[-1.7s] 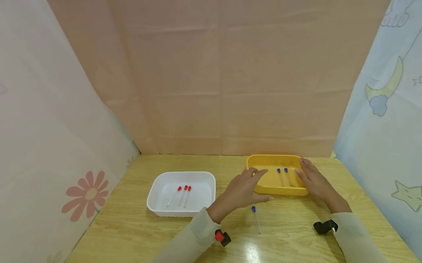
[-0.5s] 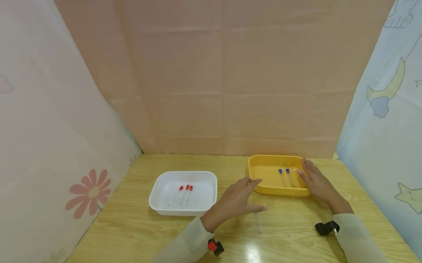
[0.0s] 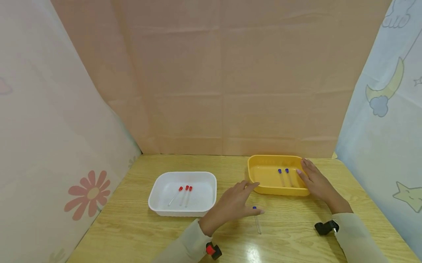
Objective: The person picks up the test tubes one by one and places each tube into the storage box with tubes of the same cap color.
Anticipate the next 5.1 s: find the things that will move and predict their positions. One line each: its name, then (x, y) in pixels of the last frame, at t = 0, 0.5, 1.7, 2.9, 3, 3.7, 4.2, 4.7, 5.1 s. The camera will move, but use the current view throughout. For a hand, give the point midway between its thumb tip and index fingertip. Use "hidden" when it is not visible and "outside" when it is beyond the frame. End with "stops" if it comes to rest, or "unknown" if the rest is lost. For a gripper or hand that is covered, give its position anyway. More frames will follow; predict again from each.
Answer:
left hand: (267, 199) (265, 202) (257, 207) (262, 218) (262, 218) (262, 219) (264, 222) stops

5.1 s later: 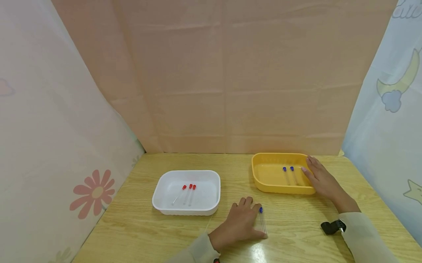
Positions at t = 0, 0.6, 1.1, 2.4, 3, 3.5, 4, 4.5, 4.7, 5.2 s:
clear test tube with blue cap: (263, 221) (263, 221) (263, 221) (262, 213) (264, 209) (266, 206) (268, 205) (270, 198) (271, 196) (272, 189)
left hand: (269, 225) (269, 224) (269, 225) (266, 217) (269, 212) (272, 208) (274, 208) (275, 202) (276, 199) (277, 192)

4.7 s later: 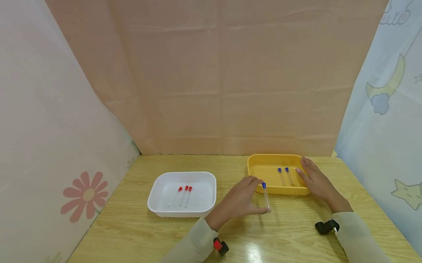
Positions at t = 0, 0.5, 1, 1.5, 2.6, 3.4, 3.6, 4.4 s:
clear test tube with blue cap: (266, 197) (268, 190) (269, 186) (271, 182) (270, 180) (272, 177) (272, 177) (274, 174)
left hand: (272, 199) (273, 192) (274, 188) (276, 184) (275, 181) (277, 178) (278, 178) (280, 176)

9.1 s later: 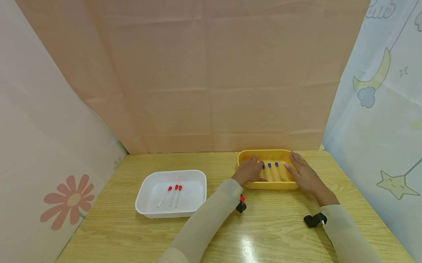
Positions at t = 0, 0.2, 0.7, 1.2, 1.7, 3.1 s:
left hand: (270, 176) (270, 176) (270, 175) (272, 175) (272, 169) (274, 161)

